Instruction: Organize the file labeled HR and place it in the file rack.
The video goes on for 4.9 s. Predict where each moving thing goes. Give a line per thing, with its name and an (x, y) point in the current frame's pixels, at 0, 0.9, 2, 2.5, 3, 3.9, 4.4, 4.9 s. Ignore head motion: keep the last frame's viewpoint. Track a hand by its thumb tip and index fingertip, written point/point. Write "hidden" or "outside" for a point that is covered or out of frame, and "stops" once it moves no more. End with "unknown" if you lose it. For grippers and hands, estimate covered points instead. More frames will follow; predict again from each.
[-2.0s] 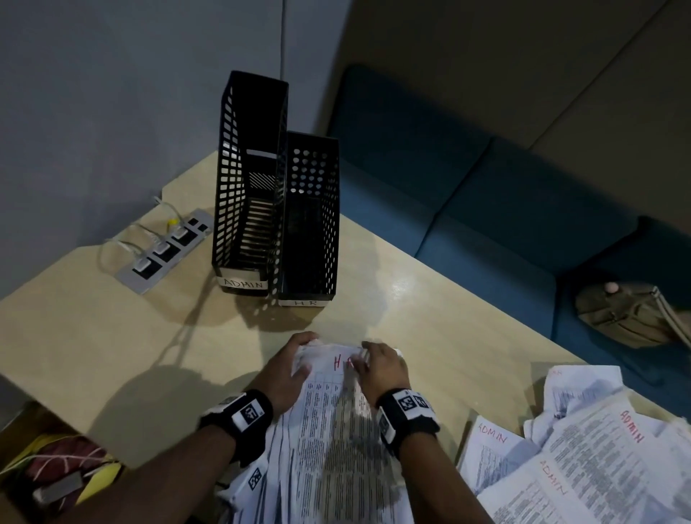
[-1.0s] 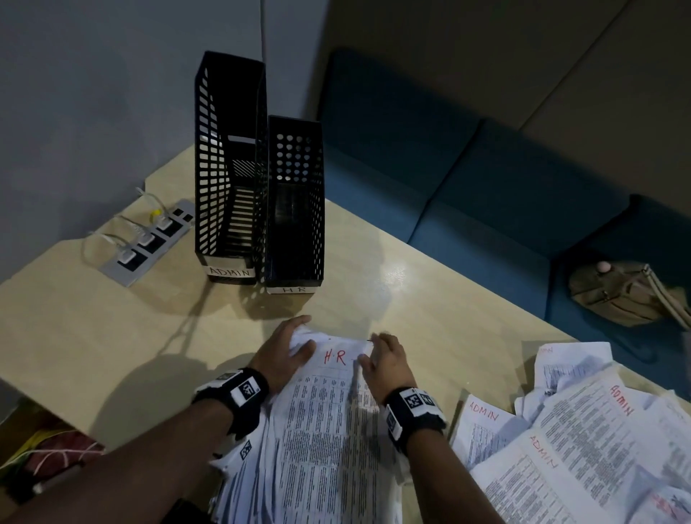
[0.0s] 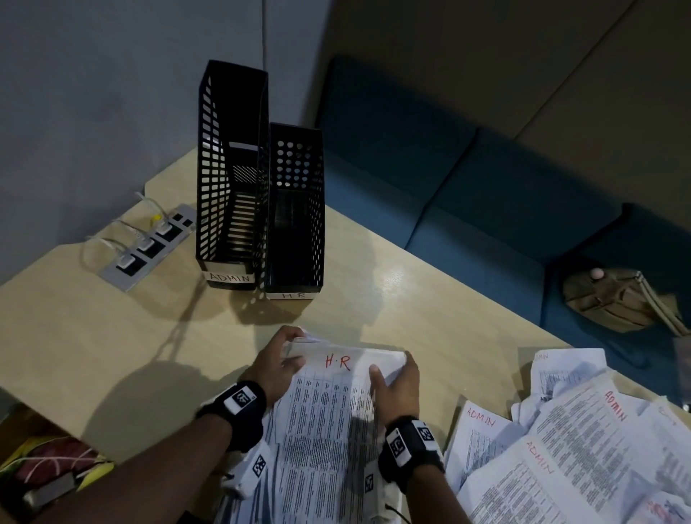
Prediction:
stack of papers labeled HR: (322, 434) (386, 336) (368, 345) (297, 332) (301, 331) (297, 188) (293, 188) (290, 188)
left hand: (302, 359)/(308, 337) (335, 353)/(353, 334) (318, 365)/(324, 363) (251, 298)/(253, 296) (292, 312)/(273, 281) (278, 257)/(274, 233) unknown
right hand: (374, 367)/(401, 353) (415, 333)/(440, 320) (390, 350)/(399, 347) (337, 342)/(346, 329) (320, 307)/(322, 304) (325, 228)/(334, 210) unknown

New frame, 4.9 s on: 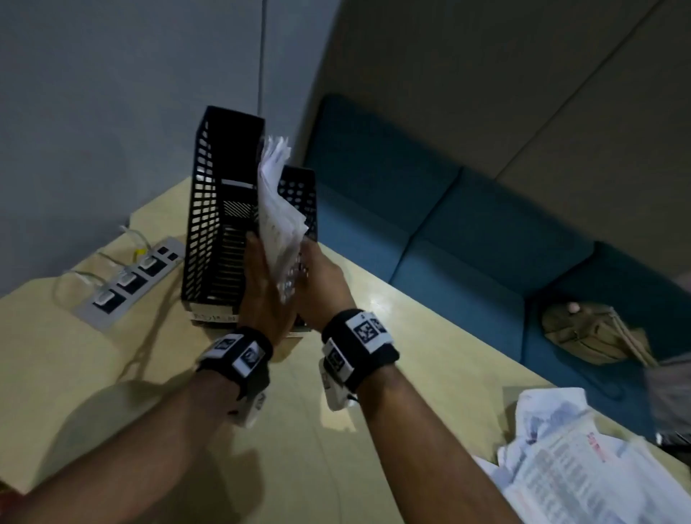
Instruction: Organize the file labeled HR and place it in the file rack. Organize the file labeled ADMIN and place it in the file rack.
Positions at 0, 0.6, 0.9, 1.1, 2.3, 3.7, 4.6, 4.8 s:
stack of papers labeled HR: (280, 221) (309, 242) stops
left hand: (292, 287)/(265, 238) (394, 472)/(406, 408) outside outside/(440, 510) outside/(484, 511) outside/(457, 522) outside (473, 513)/(457, 497)
right hand: (291, 276)/(296, 237) outside outside outside outside outside unknown

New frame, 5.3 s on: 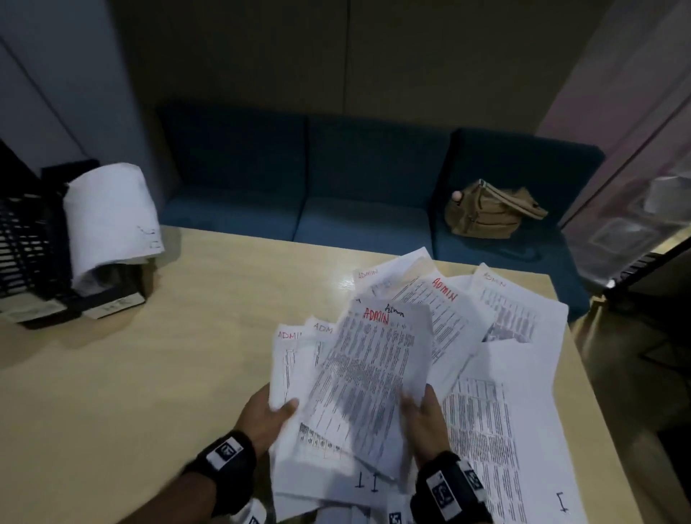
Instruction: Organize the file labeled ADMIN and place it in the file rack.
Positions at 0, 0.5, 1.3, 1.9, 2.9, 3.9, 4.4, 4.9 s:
stack of papers labeled ADMIN: (308, 421) (304, 421) (283, 415) (276, 422) (276, 386) (232, 393) (230, 427) (260, 421)
printed sheets with red ADMIN label: hidden hidden (386, 368) (377, 395) (391, 326) hidden hidden hidden
sheets with blue Admin label: hidden hidden hidden hidden hidden (354, 386) (354, 386) (442, 426)
left hand: (302, 398)/(297, 387) (284, 406)/(279, 392) (249, 407)/(247, 403) (248, 408)/(244, 408) (251, 408)/(249, 368) (183, 356)/(180, 338) (212, 379)/(202, 336) (234, 379)/(234, 356)
right hand: (402, 391)/(403, 387) (341, 402)/(349, 397) (390, 367)/(389, 343) (416, 386)/(435, 370) (429, 329)/(440, 321) (268, 399)/(286, 395) (289, 345)/(280, 319) (469, 430)/(495, 432)

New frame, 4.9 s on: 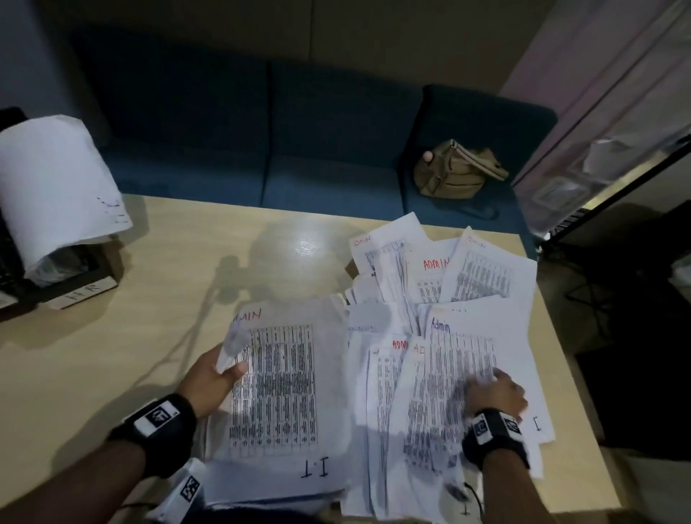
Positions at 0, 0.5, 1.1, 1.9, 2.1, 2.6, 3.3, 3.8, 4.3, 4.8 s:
stack of papers labeled ADMIN: (281, 398) (332, 421) (345, 419) (337, 402) (333, 403) (350, 423) (353, 442) (350, 453) (326, 410) (352, 386)
sheets with blue Admin label: (464, 384) (477, 405) (487, 446) (555, 350) (471, 385) hidden hidden hidden hidden hidden
printed sheets with red ADMIN label: (384, 400) hidden hidden hidden hidden hidden (444, 396) (492, 398) (570, 351) (396, 363)
left hand: (248, 361)/(241, 337) (308, 383)/(310, 357) (308, 392)/(308, 368) (302, 375)/(304, 354) (312, 370)/(310, 358) (331, 377)/(314, 335) (340, 412)/(324, 405) (317, 421)/(315, 413) (291, 376)/(283, 362) (315, 349)/(302, 343)
right hand: (466, 379)/(486, 378) (479, 411)/(523, 398) (473, 415)/(496, 417) (551, 322)/(555, 324) (454, 349)/(453, 331) (389, 342)/(417, 313) (440, 384)/(450, 375) (508, 383)/(521, 388) (547, 323)/(562, 321) (399, 341)/(405, 325)

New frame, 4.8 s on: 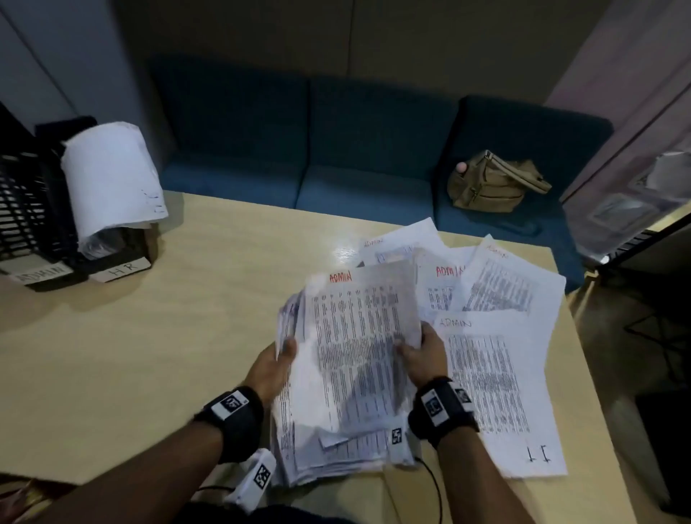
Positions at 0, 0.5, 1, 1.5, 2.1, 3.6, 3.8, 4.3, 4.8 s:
stack of papers labeled ADMIN: (340, 378) (319, 398) (321, 415) (315, 416) (295, 404) (345, 410) (344, 411) (337, 404) (355, 402)
printed sheet with red ADMIN label: (344, 322) (344, 322) (344, 322) (331, 307) (364, 346) hidden hidden hidden hidden
printed sheet with red ADMIN label: (494, 389) (494, 389) (494, 389) (494, 389) (494, 389) (478, 396) (475, 397) (418, 368) hidden
left hand: (304, 335)/(298, 331) (301, 339)/(298, 293) (289, 368)/(290, 354) (274, 374)/(273, 358) (275, 351)/(278, 352) (308, 379)/(300, 355) (306, 381)/(298, 361) (316, 363)/(316, 357) (311, 357)/(318, 308)
right hand: (394, 340)/(403, 325) (355, 339)/(373, 322) (383, 318)/(371, 323) (382, 343)/(381, 341) (400, 335)/(410, 331) (503, 406)/(531, 390) (510, 399)/(516, 390) (455, 346)/(460, 351) (385, 349)/(409, 323)

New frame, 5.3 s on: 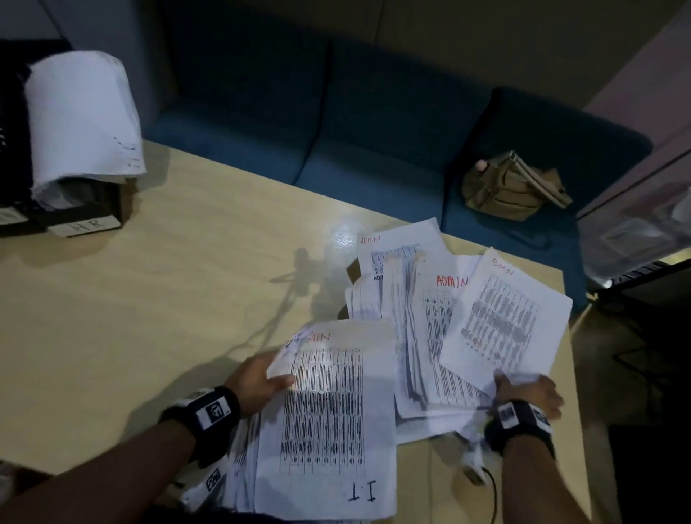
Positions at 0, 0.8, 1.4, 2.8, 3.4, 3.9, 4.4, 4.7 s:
stack of papers labeled ADMIN: (322, 416) (316, 405) (315, 406) (313, 404) (306, 384) (295, 389) (287, 410) (285, 412)
printed sheets with red ADMIN label: (503, 322) (495, 334) (438, 340) (438, 346) (432, 323) hidden hidden hidden
left hand: (298, 376)/(289, 350) (277, 361)/(273, 347) (277, 360)/(271, 345) (278, 360)/(275, 343) (257, 344)/(256, 339) (273, 344)/(262, 312) (276, 337)/(260, 293) (258, 346)/(258, 318)
right hand: (492, 369)/(537, 385) (521, 388)/(529, 385) (474, 382)/(521, 360) (481, 380)/(518, 356) (490, 360)/(499, 345) (336, 416)/(353, 379) (342, 324)/(356, 299) (375, 320)/(376, 322)

